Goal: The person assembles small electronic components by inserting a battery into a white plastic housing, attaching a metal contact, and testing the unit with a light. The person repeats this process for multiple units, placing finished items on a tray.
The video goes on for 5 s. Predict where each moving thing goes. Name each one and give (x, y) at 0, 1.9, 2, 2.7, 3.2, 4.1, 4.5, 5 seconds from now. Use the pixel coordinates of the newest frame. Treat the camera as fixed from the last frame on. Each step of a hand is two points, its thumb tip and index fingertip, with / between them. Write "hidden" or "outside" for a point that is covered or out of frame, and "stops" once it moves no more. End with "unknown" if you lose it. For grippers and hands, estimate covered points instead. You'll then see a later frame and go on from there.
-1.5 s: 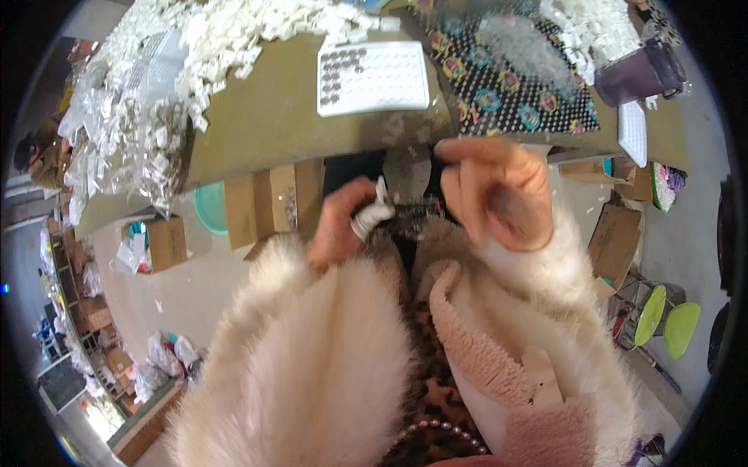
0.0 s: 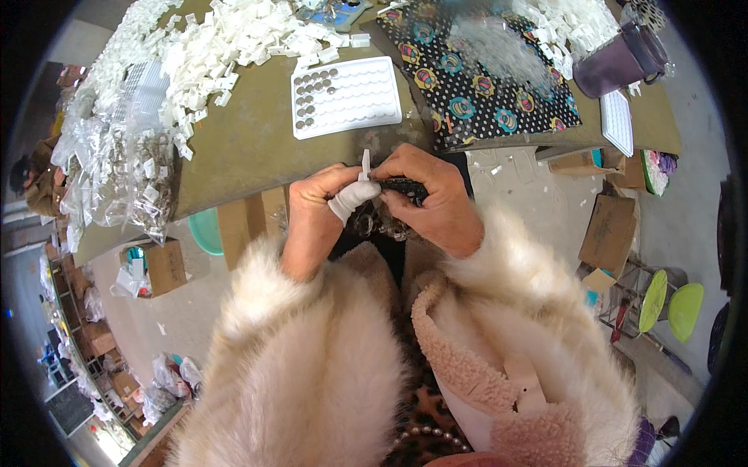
white plastic battery housing: (366, 167) (352, 153) (355, 153) (357, 157) (351, 156) (330, 150) (290, 153) (286, 154)
green circuit board strip with wire light coils: (392, 204) (461, 106) stops
left hand: (376, 191)/(375, 175) (350, 153)/(371, 157) (351, 155)/(373, 162) (368, 163)/(370, 149) (353, 164)/(373, 151) (343, 176)/(350, 154) (299, 174)/(310, 162) (293, 175)/(306, 161)
right hand: (388, 192)/(378, 175) (390, 168)/(390, 169) (390, 170)/(391, 170) (393, 167)/(394, 164) (381, 171)/(388, 153) (352, 172)/(342, 168) (325, 115)/(315, 110) (318, 118)/(305, 112)

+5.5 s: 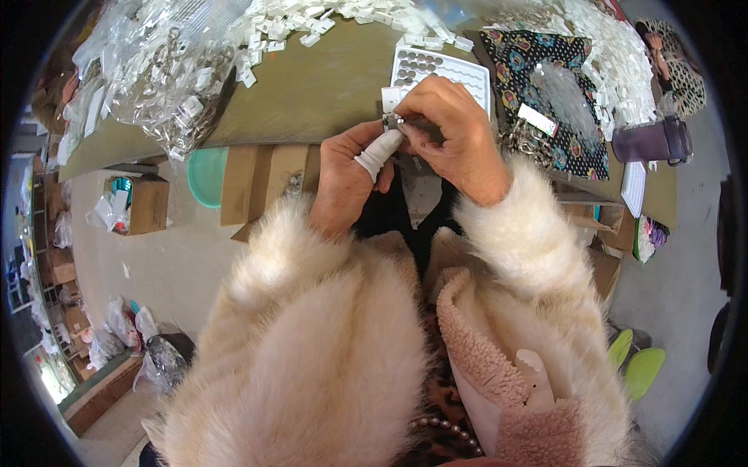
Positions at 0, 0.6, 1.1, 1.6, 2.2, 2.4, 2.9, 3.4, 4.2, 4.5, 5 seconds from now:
white plastic battery housing: (390, 111) (391, 119) (387, 115) (394, 108) (405, 114) (405, 118) (445, 140) (442, 142) (439, 151) stops
silver button battery: hidden hidden hidden (410, 105) (406, 124) (402, 130) (435, 149) hidden hidden hidden hidden
left hand: (394, 134)/(406, 128) (393, 139)/(399, 133) (388, 135)/(398, 131) (396, 133)/(407, 122) (408, 140)/(416, 128) (409, 145)/(413, 131) (437, 155)/(442, 159) (430, 143)/(439, 156) (428, 145)/(439, 157) (430, 145)/(439, 163) (433, 143)/(444, 156)
right hand: (409, 122)/(410, 110) (414, 127)/(406, 118) (416, 87)/(415, 80) (417, 106)/(422, 101) (420, 124)/(422, 120) (421, 130)/(416, 121) (441, 136)/(440, 126) (439, 157)/(442, 130) (539, 100)/(537, 94) (511, 93)/(510, 85) (533, 91)/(529, 90)

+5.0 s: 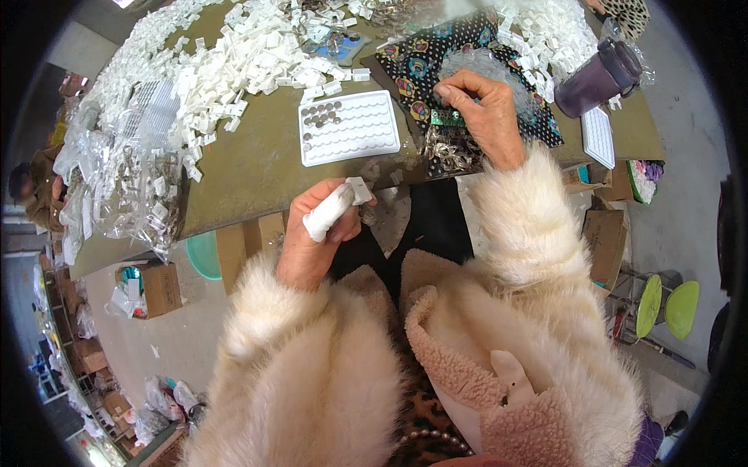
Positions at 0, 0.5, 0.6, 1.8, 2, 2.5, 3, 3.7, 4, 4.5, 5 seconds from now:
white plastic battery housing: (358, 191) (372, 173) (371, 177) (324, 200) (243, 162) hidden hidden hidden hidden hidden hidden
green circuit board strip with wire light coils: (450, 138) (450, 138) (450, 138) (450, 138) (450, 138) (441, 143) (458, 147) (376, 209) (385, 218) (393, 219) (391, 219)
coiled wire string light: hidden (373, 208) (371, 217) (347, 215) (282, 177) hidden hidden hidden hidden hidden hidden
small clear plastic tab: (438, 93) (368, 156) (368, 155) hidden hidden hidden hidden hidden hidden hidden hidden
left hand: (341, 191)/(361, 195) (355, 175)/(380, 171) (354, 175)/(379, 176) (316, 202)/(335, 196) (224, 155)/(252, 148) (305, 93)/(310, 85) (279, 104)/(283, 93) (353, 172)/(362, 165) (346, 174)/(357, 168) (363, 189)/(367, 182) (360, 194)/(364, 186)
right hand: (441, 91)/(437, 91) (378, 161)/(380, 152) (376, 159)/(377, 151) (412, 148)/(413, 144) (455, 113)/(453, 100) (447, 124)/(448, 109) (459, 127)/(459, 100) (384, 186)/(372, 157) (382, 196)/(368, 168) (386, 194)/(385, 179) (378, 197)/(379, 182)

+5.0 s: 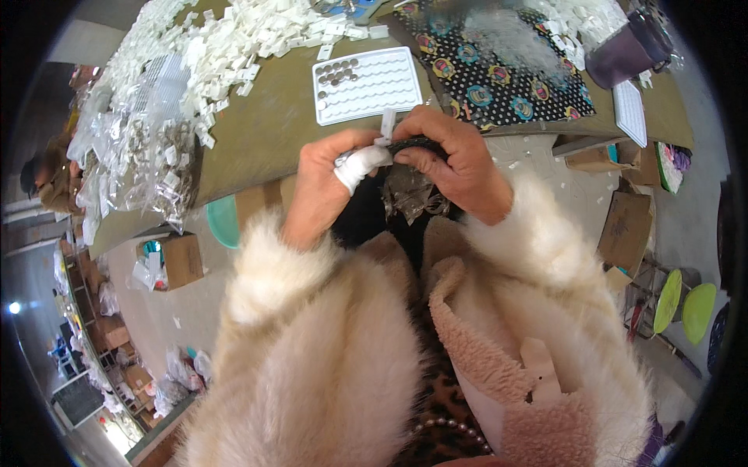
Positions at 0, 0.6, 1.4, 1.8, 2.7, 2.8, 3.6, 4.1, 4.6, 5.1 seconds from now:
white plastic battery housing: (387, 128) (388, 136) (385, 144) (384, 140) (358, 132) (355, 132) (373, 138) stops
green circuit board strip with wire light coils: (411, 177) (394, 190) (410, 189) (402, 193) (480, 91) stops
coiled wire string light: hidden hidden hidden hidden hidden hidden (441, 190) (448, 186) (445, 172) hidden
left hand: (379, 153)/(384, 145) (382, 154)/(386, 151) (395, 170)/(394, 158) (395, 158)/(391, 147) (371, 138)/(371, 117) (368, 139)/(369, 121) (371, 138)/(383, 154) (374, 138)/(385, 143) (386, 142)/(382, 132) (369, 139)/(386, 139)
right hand: (398, 156)/(399, 139) (397, 170)/(395, 148) (406, 172)/(401, 155) (404, 167)/(404, 151) (388, 153)/(392, 138) (390, 151)/(393, 142) (405, 159)/(403, 157) (405, 159)/(400, 155) (408, 145)/(411, 146) (394, 147)/(400, 133)

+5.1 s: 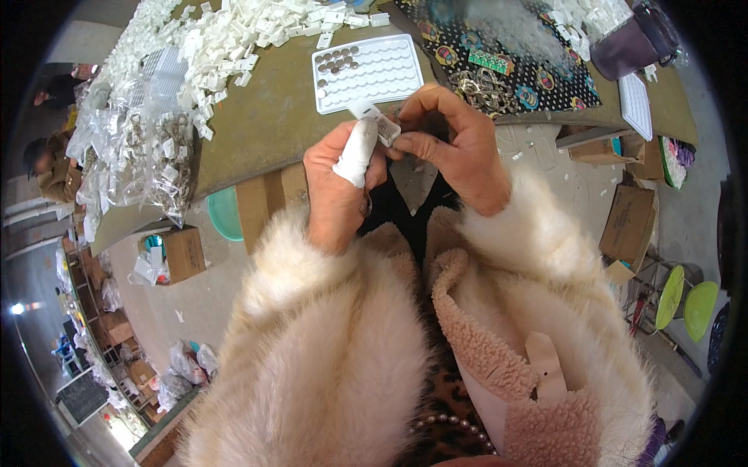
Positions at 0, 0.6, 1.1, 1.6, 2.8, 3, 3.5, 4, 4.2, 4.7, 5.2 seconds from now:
white plastic battery housing: (376, 120) (380, 116) (319, 121) (306, 123) (334, 118) (330, 120) (335, 115) (345, 115) (337, 120) (379, 137) (388, 135)
silver button battery: hidden hidden hidden (340, 76) hidden hidden (338, 123) (354, 134) (361, 140) (380, 154) hidden
silver button battery: hidden hidden hidden hidden hidden (358, 63) (347, 102) (344, 125) (336, 130) (380, 146) hidden
left hand: (370, 127)/(388, 128) (380, 136)/(388, 135) (323, 145)/(330, 128) (307, 147)/(317, 134) (334, 134)/(344, 130) (330, 138)/(341, 133) (338, 131)/(351, 122) (356, 136)/(364, 126) (351, 137)/(357, 128) (368, 150)/(388, 160) (381, 127)/(402, 139)
right hand: (396, 135)/(402, 121) (400, 145)/(392, 131) (342, 117)/(330, 110) (343, 81)/(337, 73) (356, 93)/(348, 92) (365, 63)/(369, 57) (351, 110)/(349, 100) (356, 122)/(353, 117) (356, 128)/(349, 124) (371, 127)/(364, 123) (396, 150)/(391, 114)

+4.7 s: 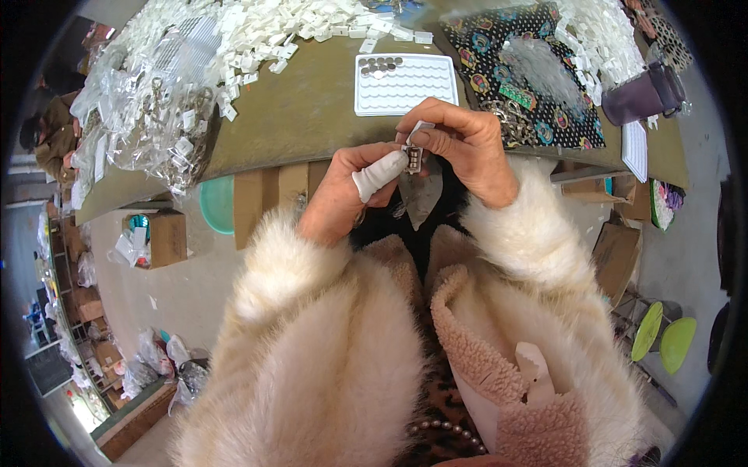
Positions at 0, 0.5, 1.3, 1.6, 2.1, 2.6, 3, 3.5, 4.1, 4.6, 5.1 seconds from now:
white plastic battery housing: (416, 147) (423, 147) (435, 145) (435, 151) (433, 157) (449, 147) (435, 133) (427, 126) (428, 129) (437, 134) (436, 134)
coiled wire string light: hidden (421, 179) (433, 174) (431, 181) (429, 188) (422, 147) (411, 134) (418, 165) (421, 169) (433, 176) (429, 175)
small clear plastic tab: hidden hidden hidden hidden hidden hidden (444, 95) (436, 111) (448, 108) (448, 107) (441, 121)
left hand: (406, 157)/(418, 170) (419, 138)/(431, 153) (424, 140)/(432, 151) (422, 149)/(433, 155) (417, 158)/(431, 157) (444, 154)/(449, 139) (436, 144)/(434, 124) (415, 131)/(428, 121) (414, 125)/(433, 134) (424, 128)/(442, 132) (423, 125)/(438, 146)
right hand: (411, 136)/(404, 131) (427, 162)/(434, 128) (533, 90)/(537, 83) (536, 87)/(539, 85) (535, 92)/(537, 88) (501, 110)/(502, 109) (449, 97)/(454, 96) (441, 113)/(445, 111) (452, 113)/(451, 110) (456, 107)/(451, 106) (446, 120)/(446, 119)

